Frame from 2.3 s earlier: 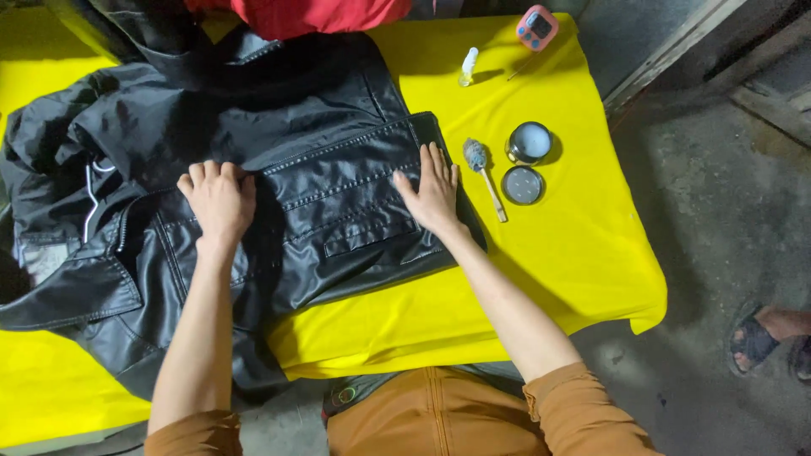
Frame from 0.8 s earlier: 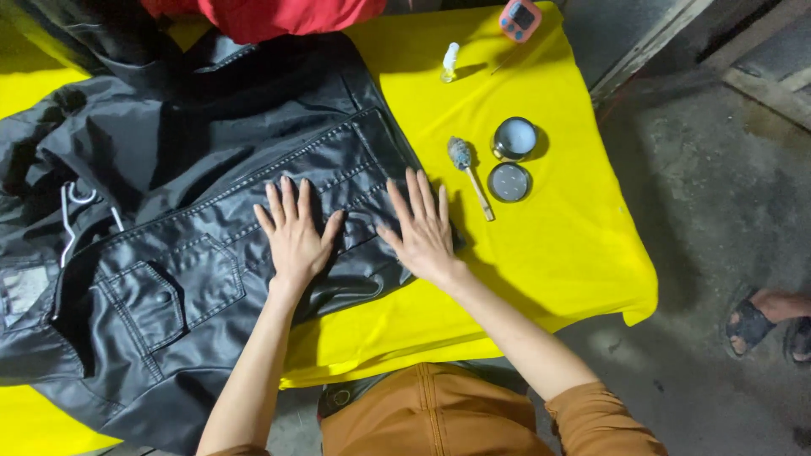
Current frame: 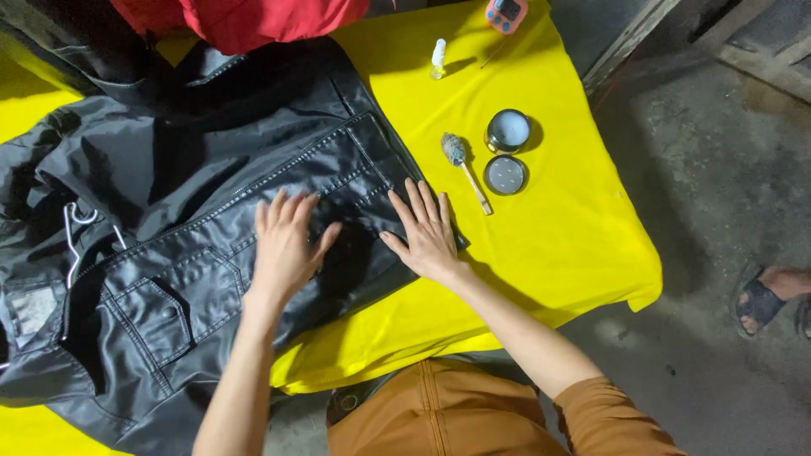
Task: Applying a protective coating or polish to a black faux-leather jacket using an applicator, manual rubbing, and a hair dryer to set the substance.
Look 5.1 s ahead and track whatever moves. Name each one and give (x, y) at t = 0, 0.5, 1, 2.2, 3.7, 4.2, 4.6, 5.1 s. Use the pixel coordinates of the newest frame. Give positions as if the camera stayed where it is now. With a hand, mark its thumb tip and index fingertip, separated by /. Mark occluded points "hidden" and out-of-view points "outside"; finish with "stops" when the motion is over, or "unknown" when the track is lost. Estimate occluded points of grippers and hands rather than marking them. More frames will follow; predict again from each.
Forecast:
wooden-handled cloth applicator: (465, 170) (462, 168) (482, 137) (534, 136) (379, 156) (347, 145) (339, 150) (354, 122)
left hand: (346, 236)/(321, 203) (386, 203)/(347, 170) (394, 200)/(355, 167) (369, 218)/(334, 192) (329, 212)/(289, 185) (247, 219)/(233, 207) (246, 225)/(216, 202) (201, 213)/(186, 207)
right hand: (382, 236)/(390, 195) (454, 169)/(463, 146) (483, 141)/(486, 120) (518, 132)/(523, 121) (367, 151)/(375, 139) (341, 140)/(342, 130) (330, 146)/(332, 139) (345, 111)/(349, 109)

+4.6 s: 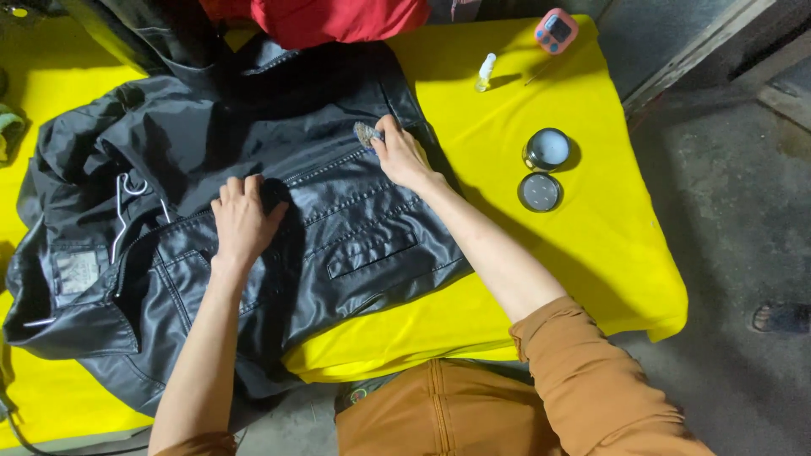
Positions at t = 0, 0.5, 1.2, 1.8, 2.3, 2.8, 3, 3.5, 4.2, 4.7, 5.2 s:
black faux-leather jacket: (241, 213) (241, 212) (245, 191) stops
wooden-handled cloth applicator: (381, 146) (408, 120) (407, 172) (420, 173) (327, 181) (323, 201) (356, 161) (334, 173) (309, 178) (325, 169) (354, 163)
left hand: (283, 210)/(258, 185) (246, 193)/(232, 186) (285, 167)/(267, 165) (296, 181)/(270, 173) (320, 210)/(277, 178) (332, 221)/(278, 179) (332, 221)/(278, 179) (333, 220)/(284, 179) (331, 222)/(274, 181) stops
right hand: (373, 141)/(376, 134) (400, 109)/(403, 107) (399, 165)/(403, 155) (418, 153)/(418, 153) (313, 178)/(313, 165) (314, 196)/(311, 184) (337, 168)/(340, 158) (322, 174)/(321, 159) (294, 179)/(293, 165) (309, 173)/(309, 160) (333, 171)/(331, 156)

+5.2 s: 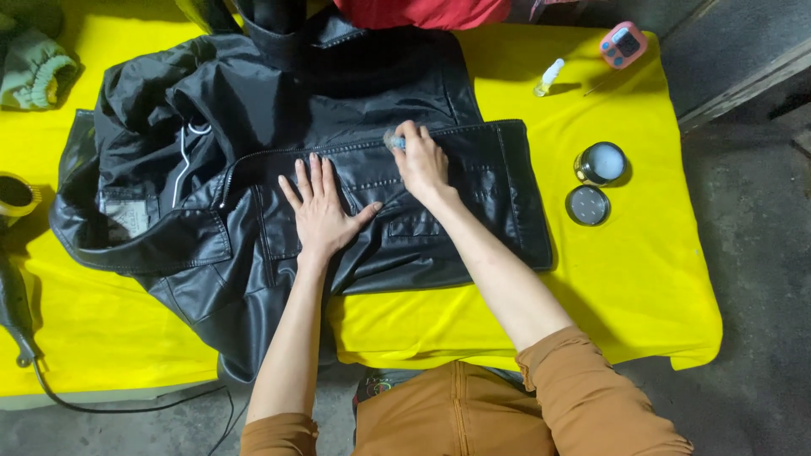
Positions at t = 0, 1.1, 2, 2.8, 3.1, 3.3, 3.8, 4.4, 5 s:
wooden-handled cloth applicator: (409, 152) (374, 159) (381, 151) (411, 160) (374, 169) (368, 157) (360, 180) (374, 171) (393, 147)
right hand: (387, 157)/(388, 142) (362, 162)/(362, 146) (364, 153)/(369, 135) (390, 164)/(393, 148) (352, 172)/(352, 157) (351, 155)/(352, 141) (344, 176)/(346, 163) (358, 173)/(359, 156) (370, 146)/(374, 133)

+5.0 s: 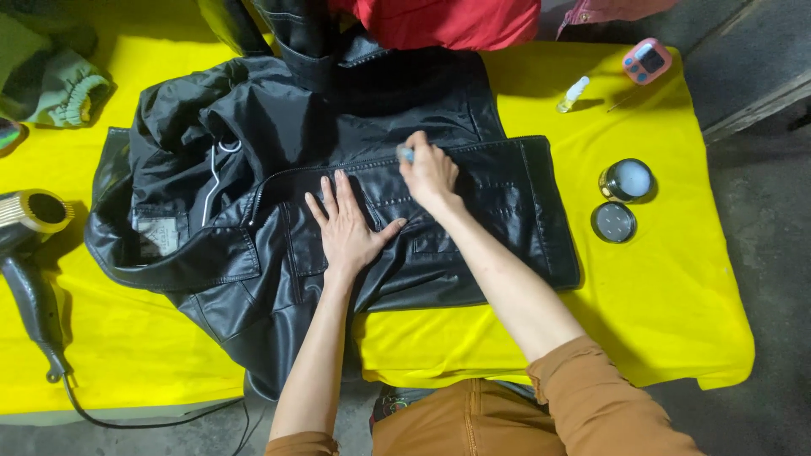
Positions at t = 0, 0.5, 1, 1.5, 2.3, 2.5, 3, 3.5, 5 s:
wooden-handled cloth applicator: (418, 165) (415, 194) (418, 180) (393, 171) (381, 203) (401, 175) (411, 167) (415, 172) (400, 189)
right hand: (395, 164)/(399, 150) (395, 202)/(393, 187) (395, 183)/(397, 168) (376, 170)/(376, 154) (370, 200)/(371, 184) (384, 176)/(385, 162) (393, 170)/(387, 158) (397, 177)/(391, 167) (386, 196)/(379, 186)

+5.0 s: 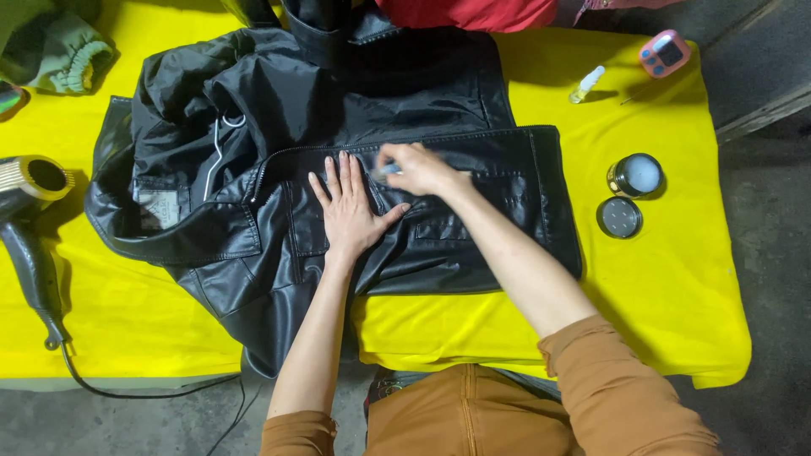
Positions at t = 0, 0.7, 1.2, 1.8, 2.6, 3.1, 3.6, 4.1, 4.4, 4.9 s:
wooden-handled cloth applicator: (404, 171) (403, 168) (390, 168) (424, 174) (398, 173) (421, 150) (420, 155) (463, 147) (505, 165) (505, 167)
left hand: (412, 208)/(354, 159) (414, 210)/(356, 160) (414, 210)/(354, 159) (414, 208)/(348, 154) (414, 209)/(348, 155) (413, 210)/(349, 154) (412, 210)/(347, 155) (411, 208)/(367, 159) (388, 182)/(353, 156) (436, 145)/(409, 105)
right hand: (390, 178)/(383, 168) (391, 171)/(385, 159) (378, 168)/(370, 156) (405, 180)/(398, 171) (384, 173)/(377, 163) (404, 153)/(399, 141) (403, 159)/(398, 145) (452, 146)/(454, 129) (510, 153)/(513, 146) (512, 150)/(513, 144)

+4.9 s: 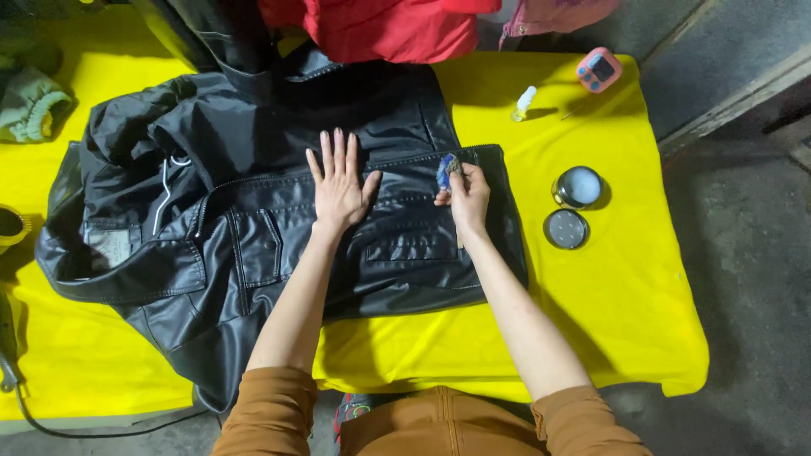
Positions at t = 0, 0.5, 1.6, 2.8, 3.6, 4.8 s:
wooden-handled cloth applicator: (451, 190) (454, 190) (456, 190) (351, 206) (326, 193) (357, 205)
left hand: (381, 174)/(353, 137) (343, 156)/(318, 122) (358, 215)/(311, 175) (372, 237)/(296, 185) (365, 241)/(300, 188) (368, 236)/(292, 183)
right hand: (455, 173)/(457, 168) (458, 169)/(458, 165) (461, 168)/(459, 164) (336, 208)/(326, 197) (315, 198)/(311, 178) (346, 203)/(345, 185)

